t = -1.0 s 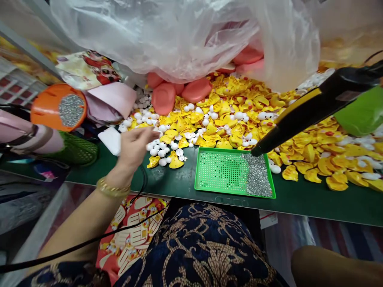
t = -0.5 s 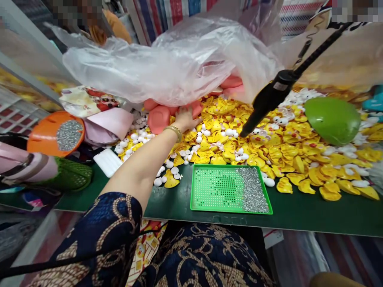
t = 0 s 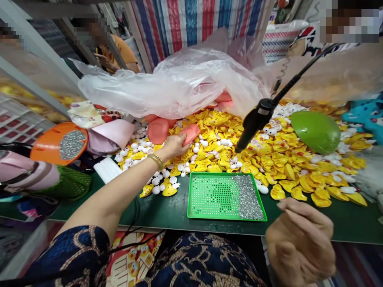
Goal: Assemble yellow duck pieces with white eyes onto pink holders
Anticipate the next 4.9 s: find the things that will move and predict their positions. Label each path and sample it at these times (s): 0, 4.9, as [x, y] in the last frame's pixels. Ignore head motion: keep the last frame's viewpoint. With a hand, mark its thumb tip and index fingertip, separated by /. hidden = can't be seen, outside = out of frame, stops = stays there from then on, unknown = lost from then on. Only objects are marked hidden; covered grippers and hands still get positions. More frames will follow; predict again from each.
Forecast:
pink square holder: [190, 134] [182, 143]
left hand: [191, 144]/[187, 138] [154, 176]/[153, 165]
right hand: [282, 232]/[294, 211] [243, 130]/[239, 130]

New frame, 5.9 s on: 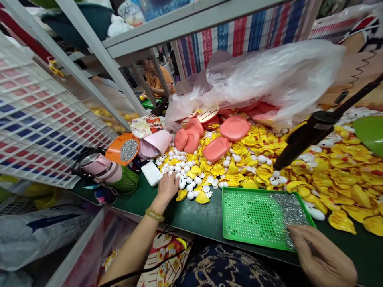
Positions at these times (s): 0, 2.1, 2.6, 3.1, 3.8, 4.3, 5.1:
pink square holder: [235, 128] hidden hidden [161, 177] [236, 214] [222, 240] [192, 228]
white eye pair piece: hidden hidden [333, 176] [275, 204] stops
right hand: [290, 235]/[290, 238] [310, 153]/[305, 150] [321, 180]/[316, 174] [304, 192]/[298, 191] [270, 197]/[268, 189] [240, 225]/[234, 221] [221, 167]/[217, 164]

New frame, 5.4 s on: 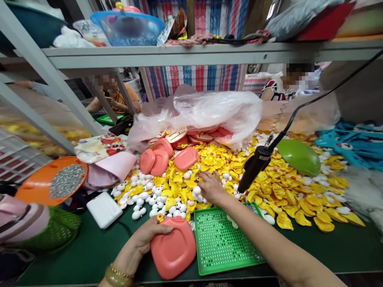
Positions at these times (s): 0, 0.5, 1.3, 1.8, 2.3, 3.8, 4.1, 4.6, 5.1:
pink square holder: [174, 246] [186, 230] [194, 267] [203, 277] [233, 279] [236, 281] outside [234, 283] [231, 286]
white eye pair piece: [197, 192] [226, 217] stops
yellow duck shell piece: hidden hidden hidden [228, 233] [235, 236] [237, 235] [241, 253] [233, 240] [236, 245]
left hand: [174, 230]/[177, 227] [182, 212]/[183, 210] [188, 246]/[189, 242] [197, 257]/[198, 252] [231, 265]/[233, 255] [231, 270]/[235, 260] [232, 283]/[235, 269] [230, 273]/[232, 263] [228, 273]/[229, 263]
right hand: [200, 188]/[198, 189] [211, 156]/[214, 155] [209, 158]/[208, 152] [228, 238]/[218, 209] [237, 234]/[227, 218] [241, 244]/[243, 247] [243, 257]/[257, 265] [239, 247]/[237, 245] [247, 257]/[231, 252]

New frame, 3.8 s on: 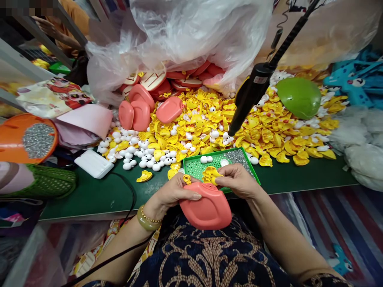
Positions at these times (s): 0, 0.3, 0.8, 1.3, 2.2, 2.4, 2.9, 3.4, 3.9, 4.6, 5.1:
pink square holder: [205, 206] [206, 211] [203, 207] [200, 210] [204, 211] [205, 211] [204, 210] [201, 210] [190, 205] [174, 208] [179, 208]
yellow duck shell piece: [211, 175] [213, 187] [207, 179] [209, 182] [214, 181] [215, 182] [215, 181] [207, 182] [191, 174] [170, 176] [175, 178]
left hand: [201, 199]/[206, 193] [201, 208]/[206, 199] [201, 201]/[205, 195] [198, 202]/[201, 195] [204, 200]/[206, 194] [205, 201]/[207, 194] [204, 198]/[206, 193] [199, 196]/[202, 192] [188, 184]/[192, 178] [169, 186]/[172, 181] [174, 187]/[179, 180]
right hand: [213, 181]/[215, 183] [213, 190]/[225, 194] [212, 183]/[211, 182] [217, 189]/[205, 188] [223, 187]/[214, 183] stops

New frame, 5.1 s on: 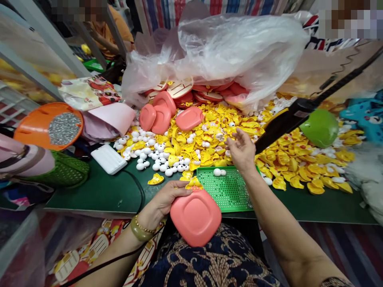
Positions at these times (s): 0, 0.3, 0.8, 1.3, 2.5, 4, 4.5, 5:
pink square holder: [196, 216] [197, 218] [192, 225] [188, 222] [208, 217] [209, 234] [215, 235] [204, 231]
yellow duck shell piece: [194, 184] [195, 184] [188, 190] [186, 187] [206, 183] hidden hidden hidden
yellow duck cover piece: hidden hidden hidden hidden hidden [213, 198] [219, 200] [204, 200]
left hand: [193, 193]/[196, 187] [195, 195]/[196, 189] [188, 200]/[190, 193] [185, 196]/[184, 190] [207, 193]/[207, 186] [218, 214]/[221, 210] [221, 207]/[223, 216] [211, 210]/[216, 208]
right hand: [228, 143]/[229, 136] [219, 175]/[216, 172] [211, 156]/[210, 152] [220, 159]/[218, 162] [232, 190]/[215, 185] [217, 206]/[216, 186] [219, 207]/[218, 205] [207, 209]/[202, 202]

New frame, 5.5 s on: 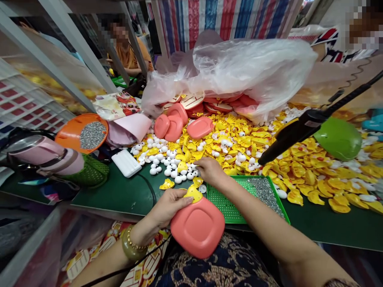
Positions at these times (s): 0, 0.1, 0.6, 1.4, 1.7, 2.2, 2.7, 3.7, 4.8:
pink square holder: [197, 226] [198, 226] [203, 217] hidden hidden hidden hidden hidden hidden
yellow duck cover piece: [193, 195] [193, 194] [204, 203] [254, 249] [252, 249] [251, 241] [244, 237] [229, 226] [229, 226]
white eye pair piece: hidden hidden [218, 184] [252, 233] [250, 235] [249, 229] [242, 228] [231, 218] [234, 219]
left hand: [196, 199]/[195, 204] [196, 200]/[195, 206] [206, 211]/[210, 205] [243, 253]/[247, 218] [240, 254]/[250, 223] [238, 249]/[246, 221] [234, 243]/[243, 219] [231, 231]/[233, 222] [231, 232]/[234, 224]
right hand: [199, 167]/[195, 167] [193, 168]/[189, 169] [223, 187]/[215, 183] [255, 233]/[245, 224] [254, 235]/[243, 227] [253, 232]/[242, 223] [248, 229]/[240, 224] [237, 232]/[232, 210] [237, 229]/[231, 210]

